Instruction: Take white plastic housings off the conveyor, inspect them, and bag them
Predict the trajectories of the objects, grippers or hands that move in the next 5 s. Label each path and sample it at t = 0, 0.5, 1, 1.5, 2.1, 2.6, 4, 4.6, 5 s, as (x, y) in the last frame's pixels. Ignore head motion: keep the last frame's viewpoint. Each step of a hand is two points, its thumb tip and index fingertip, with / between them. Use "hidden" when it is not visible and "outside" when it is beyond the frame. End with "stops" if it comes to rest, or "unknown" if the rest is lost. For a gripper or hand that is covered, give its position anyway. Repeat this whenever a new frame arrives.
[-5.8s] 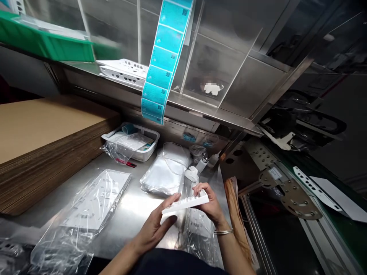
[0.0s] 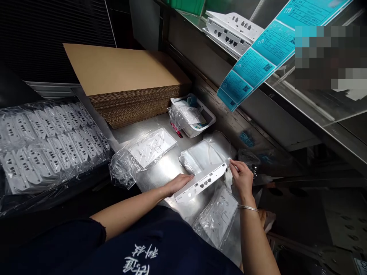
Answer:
white plastic housing: (200, 183) (195, 189) (171, 181) (170, 161) (186, 157) (189, 157) (154, 137) (155, 145) (145, 152)
bagged white housings: (150, 149) (150, 149) (150, 149) (150, 149) (150, 149) (150, 149) (150, 149) (138, 163) (117, 173)
clear plastic bag: hidden hidden hidden (197, 172) (209, 172) (212, 163) (157, 143) (152, 149) (142, 157)
left hand: (194, 176)/(191, 186) (192, 177)/(191, 186) (162, 181)/(179, 179) (145, 158)/(180, 163) (171, 153)/(191, 156) (176, 153)/(196, 157) (158, 153)/(155, 129) (159, 131)/(150, 129) unknown
right hand: (231, 165)/(229, 161) (225, 175)/(226, 175) (201, 169)/(201, 169) (197, 168)/(200, 172) (203, 166)/(203, 167) (231, 160)/(229, 163) (145, 239)/(145, 215) (179, 172)/(178, 166) (147, 148)/(155, 145)

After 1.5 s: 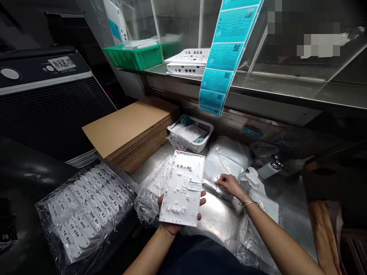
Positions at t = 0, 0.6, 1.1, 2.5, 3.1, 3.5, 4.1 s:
white plastic housing: (183, 188) (197, 176) (199, 176) (164, 169) (169, 175) (161, 185) (102, 225)
bagged white housings: (155, 187) (155, 187) (155, 187) (155, 187) (157, 201) (137, 218) (80, 242)
clear plastic bag: (217, 186) (225, 183) (225, 173) (168, 173) (167, 179) (160, 191) (99, 229)
left hand: (159, 194)/(194, 186) (182, 179)/(202, 173) (186, 178)/(207, 173) (171, 183)/(162, 161) (166, 161)/(160, 162) unknown
right hand: (215, 182)/(220, 185) (218, 179)/(217, 180) (241, 163)/(242, 166) outside/(174, 254) (196, 195)/(194, 188) (161, 182)/(168, 175) (111, 230)/(112, 223)

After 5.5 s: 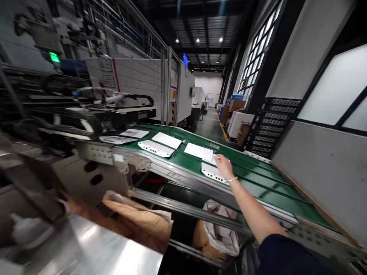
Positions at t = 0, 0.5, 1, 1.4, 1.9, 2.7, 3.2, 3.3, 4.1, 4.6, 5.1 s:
white plastic housing: (199, 151) (199, 150) (142, 191) hidden hidden hidden hidden hidden hidden hidden hidden
right hand: (214, 159)/(214, 157) (206, 149)/(210, 151) (168, 197)/(166, 179) unknown

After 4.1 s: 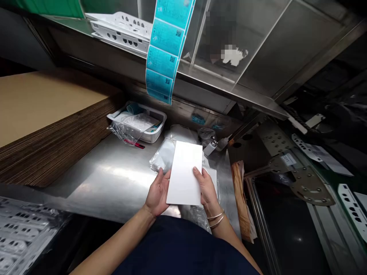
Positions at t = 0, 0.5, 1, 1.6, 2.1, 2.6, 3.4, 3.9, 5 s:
white plastic housing: (186, 173) (185, 173) (185, 176) (188, 178) (187, 177) (187, 175) (192, 178) (175, 177) (153, 159)
left hand: (164, 168)/(180, 164) (179, 173)/(181, 168) (163, 161)/(182, 171) (185, 197)/(173, 161) (173, 161)/(180, 164) unknown
right hand: (195, 168)/(193, 167) (194, 170)/(194, 167) (194, 172)/(193, 170) (192, 184)/(195, 179) (199, 171)/(190, 173) (204, 168)/(200, 166) (198, 174)/(196, 176) (190, 165)/(185, 166) (171, 167)/(167, 163)

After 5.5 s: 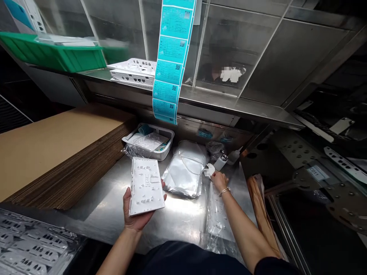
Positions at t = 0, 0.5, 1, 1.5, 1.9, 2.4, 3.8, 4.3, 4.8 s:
white plastic housing: (146, 186) (156, 193) (172, 177) (168, 188) (177, 199) (180, 197) hidden hidden hidden
white wiping cloth: (209, 170) (215, 175) stops
clear plastic bag: hidden (183, 180) (192, 178) (189, 181) (173, 178) (178, 210) hidden hidden hidden
left hand: (130, 190)/(147, 176) (142, 195)/(160, 184) (164, 180)/(174, 173) (167, 198)/(167, 175) (173, 186)/(185, 184) (188, 233)/(191, 215) unknown
right hand: (213, 173)/(213, 175) (185, 185)/(188, 188) (199, 168)/(198, 174) (197, 168)/(194, 169) (189, 177)/(184, 172) (189, 267)/(185, 236) unknown

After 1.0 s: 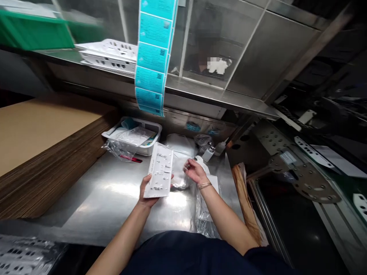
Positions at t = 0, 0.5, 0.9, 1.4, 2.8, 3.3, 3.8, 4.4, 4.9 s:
white plastic housing: (159, 170) (156, 181) (165, 190) (169, 188) hidden hidden hidden outside hidden
bagged white housings: (208, 202) (208, 202) (208, 202) (208, 202) hidden hidden hidden outside hidden
clear plastic bag: (180, 170) (177, 172) (161, 170) (167, 201) hidden hidden hidden outside hidden
left hand: (151, 174)/(161, 166) (155, 190)/(155, 168) (161, 178)/(173, 175) (178, 220)/(180, 204) outside outside outside unknown
right hand: (187, 160)/(186, 165) (184, 160)/(181, 161) (177, 169)/(172, 165) (179, 249)/(174, 223) unknown

